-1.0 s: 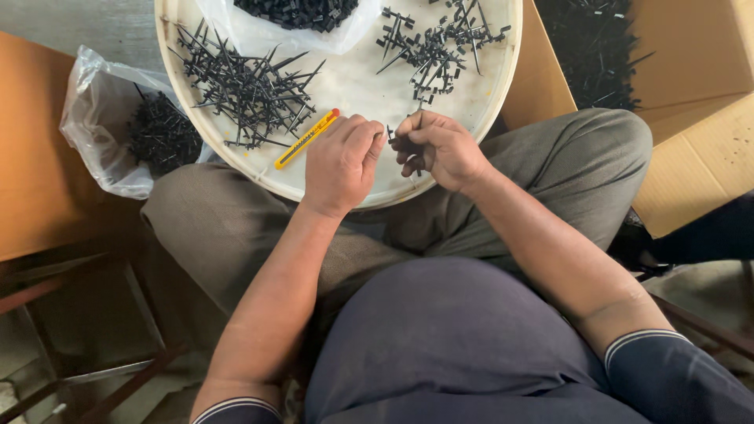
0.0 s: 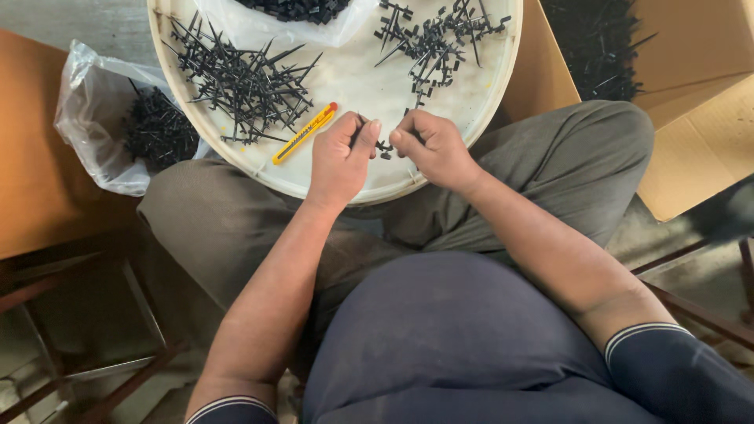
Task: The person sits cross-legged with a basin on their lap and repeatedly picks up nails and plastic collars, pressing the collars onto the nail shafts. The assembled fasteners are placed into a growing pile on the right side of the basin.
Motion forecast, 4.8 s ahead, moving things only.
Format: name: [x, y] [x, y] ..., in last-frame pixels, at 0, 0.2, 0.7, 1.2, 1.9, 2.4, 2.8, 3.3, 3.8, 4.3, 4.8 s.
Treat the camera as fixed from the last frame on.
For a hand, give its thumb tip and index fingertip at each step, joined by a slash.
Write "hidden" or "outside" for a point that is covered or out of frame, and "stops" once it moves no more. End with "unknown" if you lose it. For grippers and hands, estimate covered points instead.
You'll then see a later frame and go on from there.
black plastic sprue with small collars: [383, 146] [397, 149] [375, 151] [257, 119] [312, 151] stops
black plastic sprue with small collars: [421, 90] [421, 90] [421, 90] [431, 104] [406, 125] [392, 179] [398, 172] [380, 169] [368, 178] [383, 159] [377, 151]
left hand: [380, 125]/[372, 139] [394, 141]/[380, 146] [371, 132]/[357, 148] [276, 106]/[258, 106] [390, 126]/[384, 138] [388, 166]/[383, 168] [393, 166]/[386, 165] [381, 159]/[375, 158] [370, 144]/[369, 157] [384, 159]/[379, 152] [385, 142]/[378, 151]
right hand: [392, 136]/[399, 140] [401, 109]/[405, 127] [379, 155]/[394, 156] [440, 103]/[439, 103] [426, 109]/[419, 118] [398, 155]/[401, 159] [407, 131]/[417, 146] [396, 145]/[401, 160] [390, 168]/[404, 166] [413, 138]/[417, 152] [403, 154]/[416, 158]

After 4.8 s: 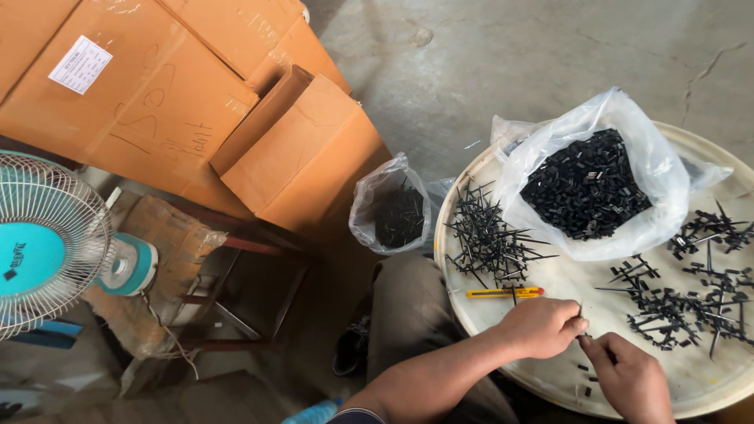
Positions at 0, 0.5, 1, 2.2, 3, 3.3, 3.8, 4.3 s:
black plastic sprue with small collars: [582, 331] [575, 319] [595, 316] [506, 227] hidden hidden hidden hidden
black plastic sprue with small collars: hidden hidden [649, 296] [649, 296] [649, 296] [649, 296] [665, 305] [646, 302]
left hand: [583, 325]/[569, 326] [575, 299]/[569, 304] [600, 308]/[585, 306] [517, 230]/[511, 232] [485, 211]/[478, 206] [540, 246]/[533, 244] outside outside
right hand: [586, 343]/[595, 355] [604, 324]/[599, 329] [596, 307]/[602, 320] [646, 328]/[636, 335] [684, 305]/[692, 296] [659, 320]/[688, 302] [659, 305]/[682, 291] [646, 302]/[659, 291]

